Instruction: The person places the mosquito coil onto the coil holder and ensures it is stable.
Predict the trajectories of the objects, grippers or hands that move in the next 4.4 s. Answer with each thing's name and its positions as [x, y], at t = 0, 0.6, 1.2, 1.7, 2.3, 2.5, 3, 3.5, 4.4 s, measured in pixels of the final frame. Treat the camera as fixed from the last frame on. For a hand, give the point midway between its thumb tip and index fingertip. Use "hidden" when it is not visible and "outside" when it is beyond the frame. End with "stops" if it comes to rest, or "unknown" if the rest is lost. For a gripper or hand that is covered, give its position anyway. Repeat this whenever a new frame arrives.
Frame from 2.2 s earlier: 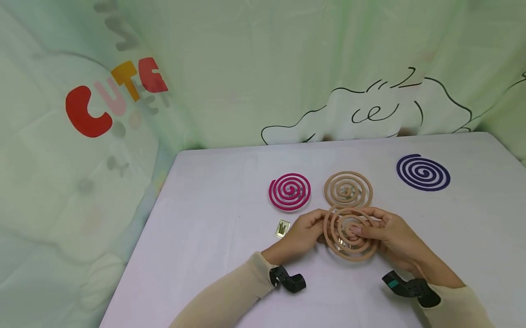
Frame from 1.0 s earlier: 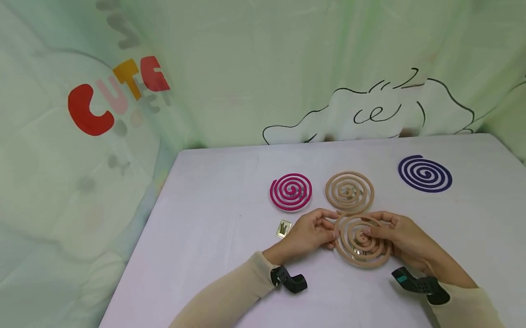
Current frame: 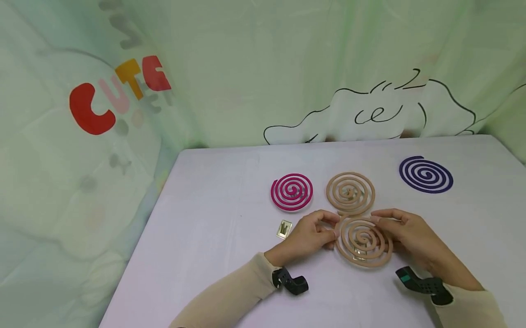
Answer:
small metal coil holder: [284, 230] [284, 230] [284, 230] [284, 229] [297, 238] [304, 242] [318, 247] [324, 247] [330, 235]
left hand: [350, 227] [348, 222] [315, 202] [296, 228] [306, 238] [313, 241] [323, 245] [327, 243] [337, 237]
right hand: [382, 216] [397, 204] [408, 197] [407, 204] [395, 203] [386, 205] [348, 219] [334, 230] [338, 223]

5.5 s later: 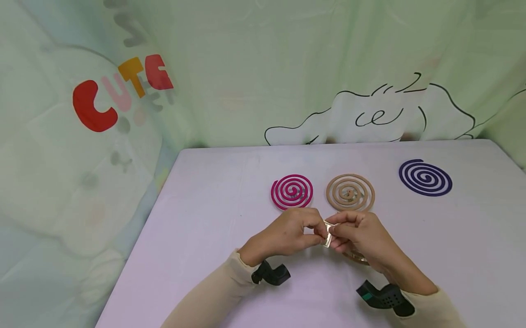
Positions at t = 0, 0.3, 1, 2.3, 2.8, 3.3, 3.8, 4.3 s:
left hand: [336, 240] [339, 237] [339, 240] [339, 236] [339, 234] [340, 233] [340, 232] [336, 229]
right hand: [340, 225] [341, 225] [341, 226] [342, 223] [342, 222] [342, 221] [344, 218] [373, 200]

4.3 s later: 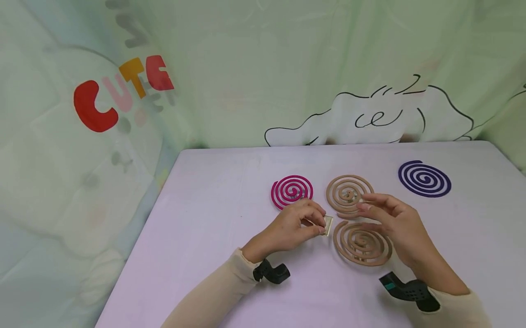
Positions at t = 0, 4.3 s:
purple mosquito coil: [425, 179] [414, 187]
right hand: [373, 200] [438, 186]

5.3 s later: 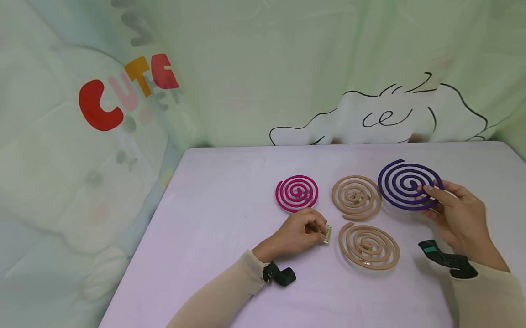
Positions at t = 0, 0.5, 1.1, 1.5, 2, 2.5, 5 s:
purple mosquito coil: [411, 186] [395, 186] [365, 196] [352, 203] [336, 216] [330, 222] [325, 228]
left hand: [335, 236] [336, 233] [336, 228] [336, 226] [336, 227] [334, 225] [327, 214]
right hand: [439, 184] [424, 181] [394, 185] [379, 190] [359, 199] [349, 205] [340, 212]

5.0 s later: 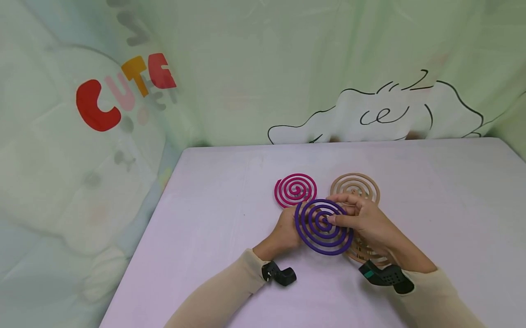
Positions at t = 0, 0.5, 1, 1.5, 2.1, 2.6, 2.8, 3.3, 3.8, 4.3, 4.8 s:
purple mosquito coil: [324, 226] [324, 226] [325, 226] [325, 226] [325, 225] [322, 225] [321, 225] [311, 230] [303, 232] [299, 233] hidden
left hand: [325, 211] [330, 222] [329, 225] [330, 226] [333, 217] [329, 211] [321, 211] [309, 213] [306, 218] [303, 218] unknown
right hand: [339, 209] [339, 209] [339, 208] [340, 208] [340, 208] [338, 207] [336, 207] [326, 213] [316, 217] [313, 217] unknown

